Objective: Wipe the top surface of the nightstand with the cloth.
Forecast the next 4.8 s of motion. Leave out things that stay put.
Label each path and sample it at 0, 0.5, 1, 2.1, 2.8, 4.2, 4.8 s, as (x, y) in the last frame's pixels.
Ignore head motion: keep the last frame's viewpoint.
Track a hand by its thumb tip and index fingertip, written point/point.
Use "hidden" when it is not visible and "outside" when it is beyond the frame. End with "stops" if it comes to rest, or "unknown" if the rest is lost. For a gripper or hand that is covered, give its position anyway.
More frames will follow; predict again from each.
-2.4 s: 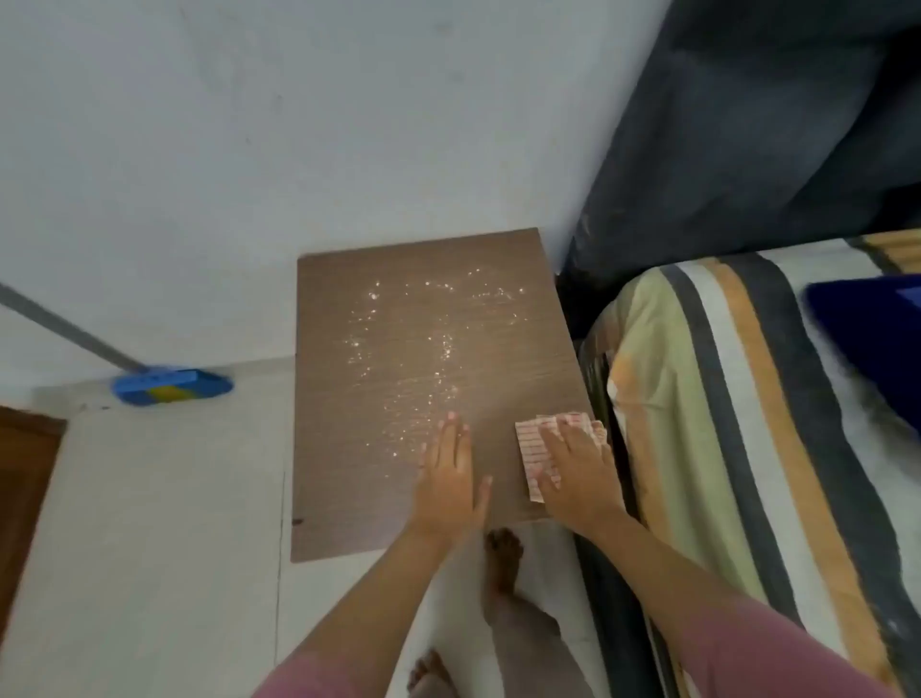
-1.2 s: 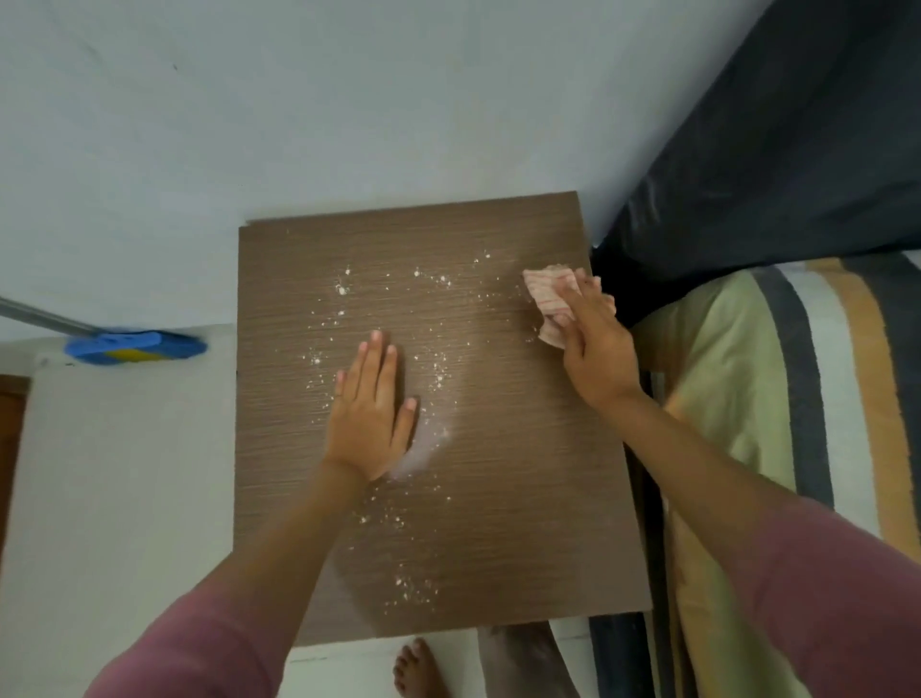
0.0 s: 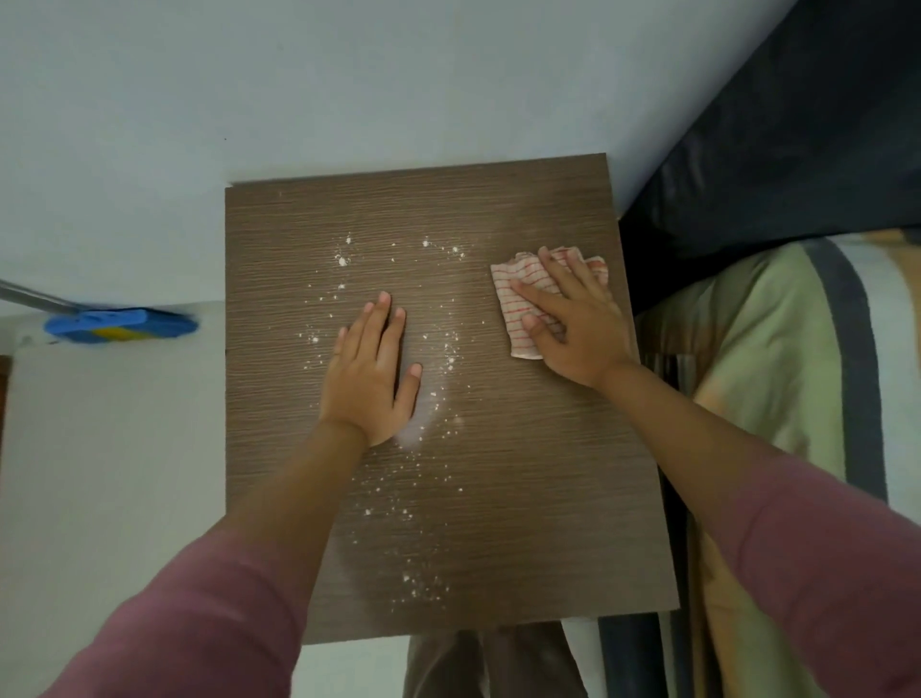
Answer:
red and white striped cloth: (544, 299) (557, 412) (558, 473) (556, 672) (552, 385) (462, 284) (468, 447)
left hand: (414, 364)/(396, 313) (386, 516)/(361, 456) (365, 554)/(339, 495) (364, 563)/(335, 498) (335, 395)/(293, 344) (345, 384)/(300, 335) (333, 549)/(296, 491)
right hand: (527, 314)/(515, 279) (534, 426)/(530, 384) (536, 487)/(533, 442) (567, 671)/(540, 643) (554, 392)/(558, 365) (446, 298)/(439, 269) (449, 463)/(445, 426)

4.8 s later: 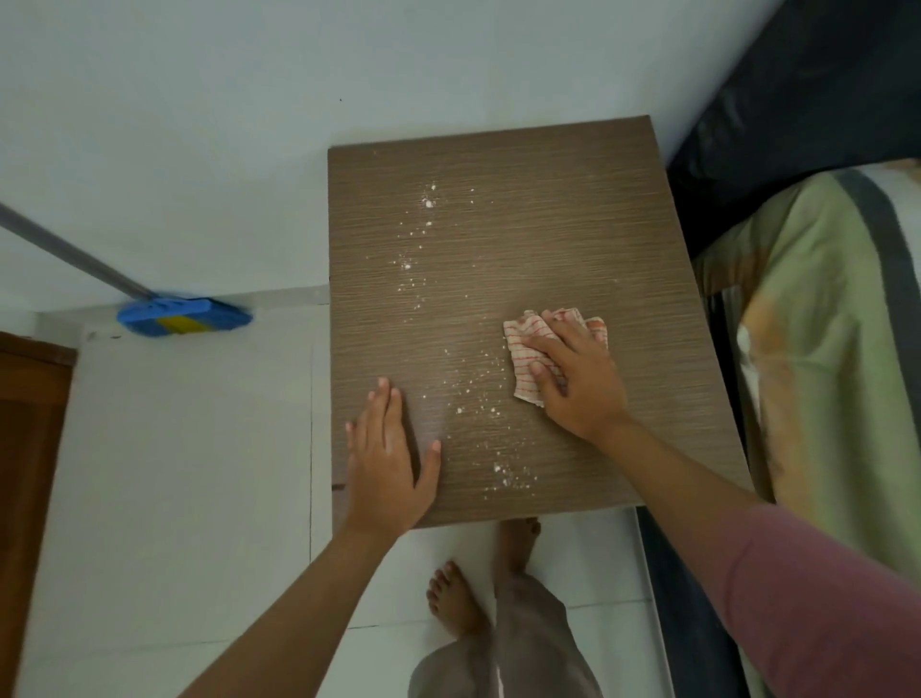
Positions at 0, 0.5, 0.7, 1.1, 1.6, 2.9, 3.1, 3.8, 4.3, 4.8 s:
red and white striped cloth: (550, 351) (557, 407) (560, 428) (569, 477) (574, 566) (566, 167) (518, 158) (468, 204) (480, 287) (494, 375)
left hand: (435, 437)/(397, 392) (432, 456)/(398, 411) (433, 457)/(397, 411) (432, 453)/(398, 409) (432, 460)/(398, 414) (412, 310)/(377, 270) (412, 310)/(378, 273) (413, 307)/(377, 269) (412, 309)/(376, 269) (411, 466)/(394, 419)
right hand: (535, 362)/(526, 338) (542, 419)/(533, 393) (546, 439)/(535, 411) (560, 489)/(538, 460) (585, 564)/(560, 546) (562, 166)/(566, 154) (513, 158)/(511, 143) (460, 213)/(449, 202) (473, 296)/(460, 277) (484, 384)/(472, 364)

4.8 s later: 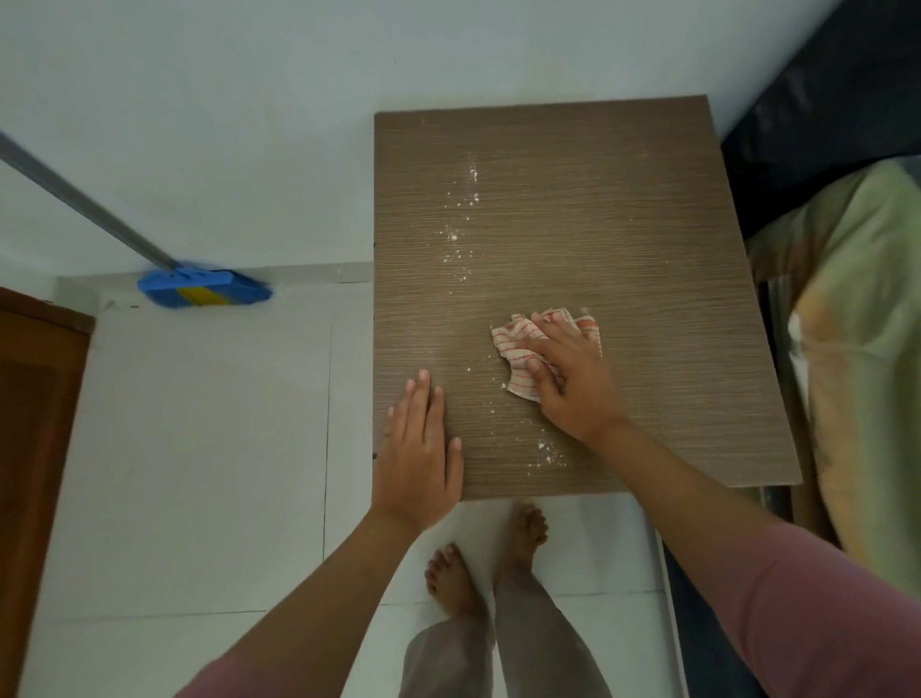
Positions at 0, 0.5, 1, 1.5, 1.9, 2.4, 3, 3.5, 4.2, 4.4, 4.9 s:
red and white striped cloth: (541, 351) (541, 390) (547, 466) (551, 524) (555, 457) (577, 268) (539, 154) (468, 139) (403, 159) (416, 179) (451, 245)
left hand: (454, 439)/(436, 392) (453, 436)/(434, 390) (454, 438)/(435, 391) (455, 439)/(436, 393) (456, 442)/(435, 398) (429, 307)/(402, 271) (437, 283)/(405, 251) (436, 284)/(404, 253) (437, 283)/(405, 252) (437, 282)/(401, 259) (443, 371)/(419, 324)
right hand: (531, 359)/(518, 339) (531, 399)/(516, 376) (539, 480)/(520, 450) (557, 532)/(531, 515) (563, 445)/(548, 441) (577, 269)/(573, 255) (530, 162)/(532, 140) (460, 147)/(447, 130) (398, 167)/(379, 162) (415, 186)/(394, 180) (447, 253)/(427, 245)

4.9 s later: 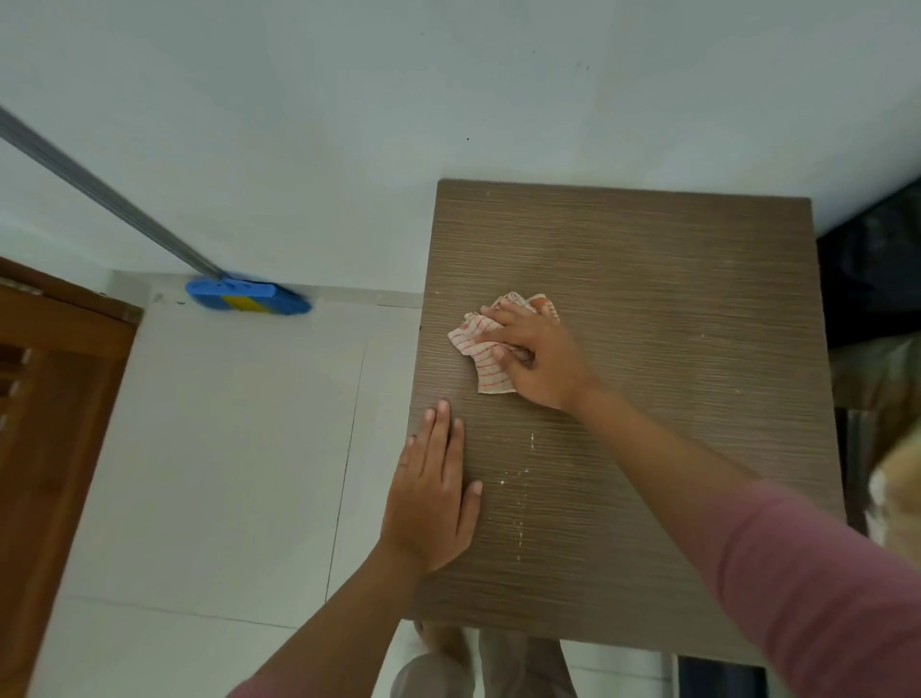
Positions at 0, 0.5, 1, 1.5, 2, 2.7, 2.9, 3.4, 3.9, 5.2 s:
red and white striped cloth: (501, 340) (518, 409) (527, 471) (535, 575) (551, 682) (742, 391) (727, 336) (668, 384) (579, 554) (648, 599)
right hand: (496, 348)/(476, 335) (512, 418)/(491, 399) (517, 482)/(500, 460) (528, 589)/(507, 562) (565, 672)/(533, 658) (753, 395)/(753, 374) (729, 336)/(730, 318) (648, 393)/(640, 371) (568, 568)/(548, 539) (647, 604)/(635, 570)

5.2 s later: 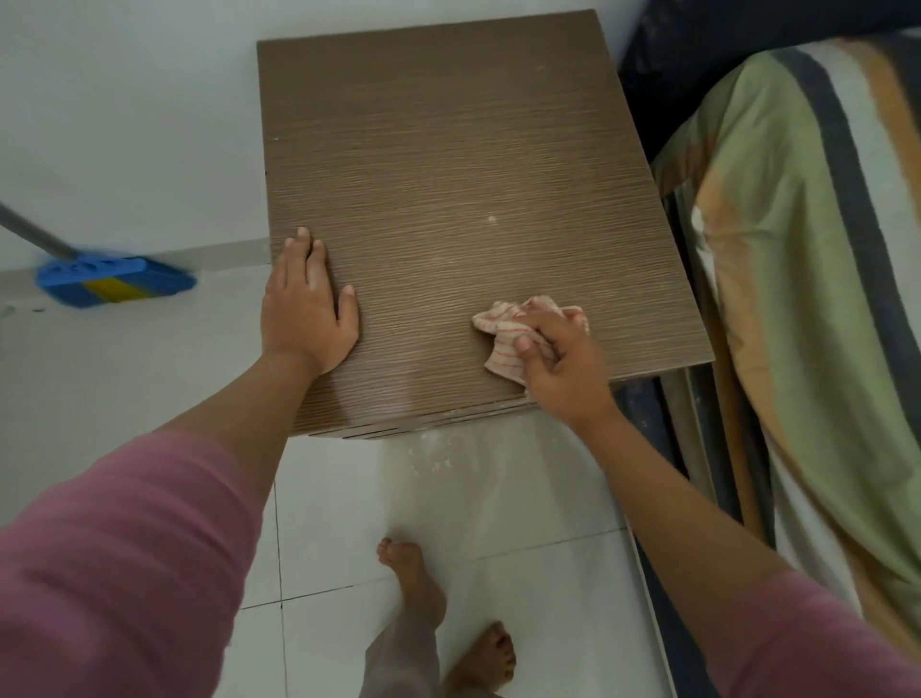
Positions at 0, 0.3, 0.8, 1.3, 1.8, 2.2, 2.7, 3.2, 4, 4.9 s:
red and white striped cloth: (524, 337) (440, 401) (449, 186) (354, 79) (294, 100) (302, 185) (316, 312) (392, 436) (469, 234) (396, 395)
left hand: (348, 288)/(315, 248) (350, 342)/(325, 306) (332, 254)/(299, 215) (333, 256)/(301, 220) (333, 253)/(300, 216) (319, 316)/(294, 281) (297, 421)/(284, 380) (295, 423)/(278, 376) (323, 411)/(294, 361) (322, 409)/(289, 356)
right hand: (522, 336)/(509, 319) (441, 397)/(429, 383) (452, 164)/(454, 163) (343, 73)/(343, 54) (283, 110)/(262, 86) (292, 203)/(269, 183) (306, 331)/(288, 312) (408, 447)/(360, 438) (452, 231)/(446, 199) (383, 401)/(364, 367)

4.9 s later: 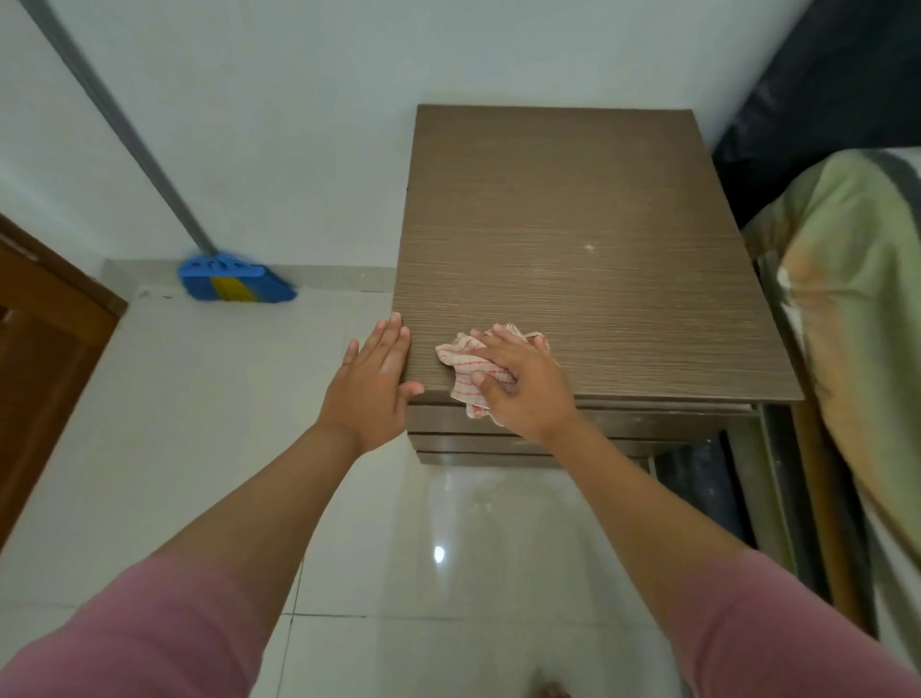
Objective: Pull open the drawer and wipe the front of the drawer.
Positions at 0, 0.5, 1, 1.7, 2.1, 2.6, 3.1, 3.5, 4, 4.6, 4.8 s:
red and white striped cloth: (488, 370) (479, 383) (480, 393) (512, 415) (516, 415) (516, 417) (468, 450) (465, 440) (550, 443) (645, 443) (677, 446)
brown wooden drawer: (583, 423) (583, 423) (583, 423) (583, 423) (583, 423) (568, 420) (578, 446) stops
left hand: (417, 374)/(400, 323) (416, 385)/(402, 368) (413, 380)/(402, 367) (402, 390)/(401, 380) (415, 429)/(409, 408) (405, 409)/(404, 396) (406, 437)/(404, 423) stops
right hand: (478, 370)/(463, 342) (473, 389)/(461, 365) (471, 395)/(469, 361) (511, 419)/(503, 389) (516, 420)/(503, 392) (514, 421)/(504, 391) (454, 457)/(468, 425) (435, 435)/(457, 408) (522, 436)/(545, 412) (614, 435)/(660, 420) (645, 436)/(696, 422)

